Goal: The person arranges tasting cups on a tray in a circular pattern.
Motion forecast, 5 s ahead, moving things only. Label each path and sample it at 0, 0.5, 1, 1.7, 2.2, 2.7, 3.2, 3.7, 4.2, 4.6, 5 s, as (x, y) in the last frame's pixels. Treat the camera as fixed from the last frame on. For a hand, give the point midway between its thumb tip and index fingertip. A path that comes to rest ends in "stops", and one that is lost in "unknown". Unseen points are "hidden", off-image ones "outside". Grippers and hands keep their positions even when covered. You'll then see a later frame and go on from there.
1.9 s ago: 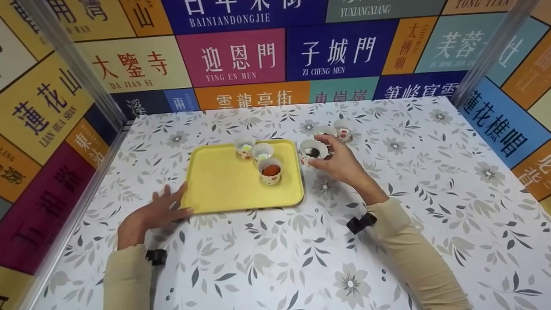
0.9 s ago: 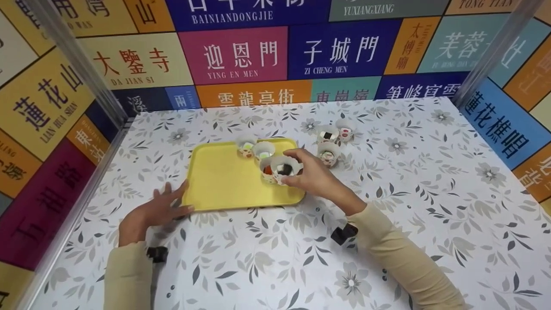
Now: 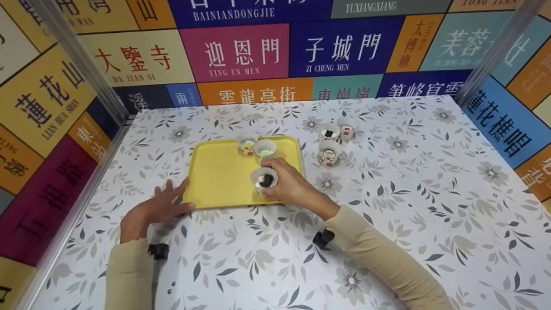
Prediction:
right hand: (268, 175) (268, 177) (267, 175) (293, 150) (321, 132) (340, 128) (338, 137) (335, 145) stops

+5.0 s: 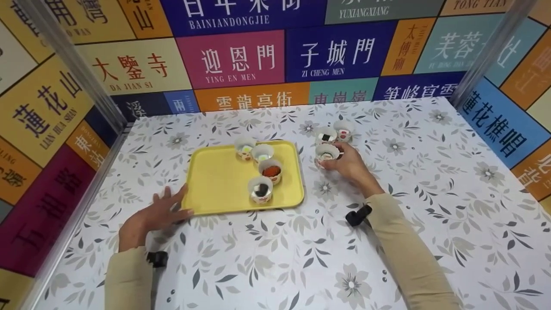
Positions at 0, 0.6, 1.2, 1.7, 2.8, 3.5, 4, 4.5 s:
paper cup with pink-and-green-centered sushi: (326, 156) (323, 154) (312, 154) (301, 157) (252, 170) (234, 179) (234, 184) (237, 186)
right hand: (332, 150) (328, 148) (319, 147) (306, 151) (255, 165) (236, 172) (238, 178) (242, 179)

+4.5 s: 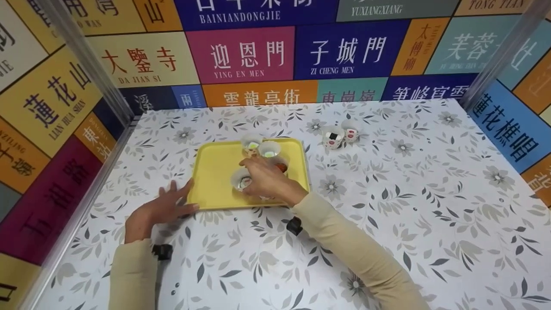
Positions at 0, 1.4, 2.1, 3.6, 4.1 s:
right hand: (249, 175) (273, 145) (317, 128) (358, 122) (357, 123)

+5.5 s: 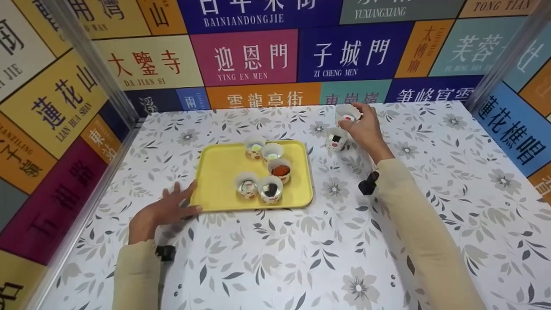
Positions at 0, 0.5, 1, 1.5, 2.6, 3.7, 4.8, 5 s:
paper cup with red-centered sushi: (348, 116) (320, 120) (294, 125) (265, 136) (234, 162) (231, 170) stops
right hand: (350, 109) (323, 113) (295, 118) (266, 129) (237, 154) (237, 163) (261, 135) (272, 132)

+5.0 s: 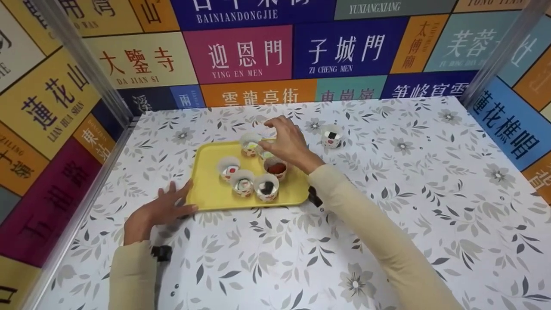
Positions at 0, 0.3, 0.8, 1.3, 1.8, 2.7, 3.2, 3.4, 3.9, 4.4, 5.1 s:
paper cup with black-square rice piece: (331, 136) (331, 136) (331, 136) (331, 136) (331, 136) (331, 135) (329, 134) (327, 132) (319, 124) (306, 118) (275, 121)
right hand: (267, 130) (287, 126) (310, 122) (331, 123) (337, 124) (337, 131) (335, 128) (333, 126) (324, 118) (312, 111) (280, 115)

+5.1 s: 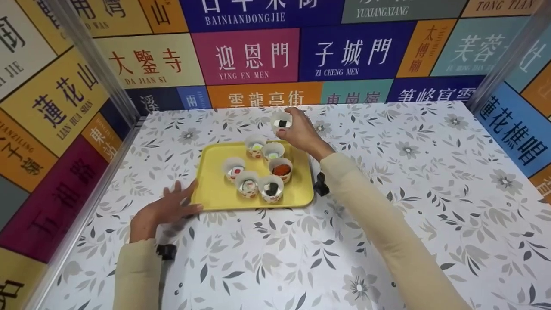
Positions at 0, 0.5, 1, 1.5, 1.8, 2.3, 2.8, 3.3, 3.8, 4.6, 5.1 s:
paper cup with black-square rice piece: (282, 123) (262, 127) (242, 135) (237, 139) (236, 141) (236, 147) (235, 150) stops
right hand: (286, 117) (266, 121) (247, 130) (241, 133) (241, 136) (242, 142) (242, 145) (245, 142) (253, 136) (279, 136) (295, 146)

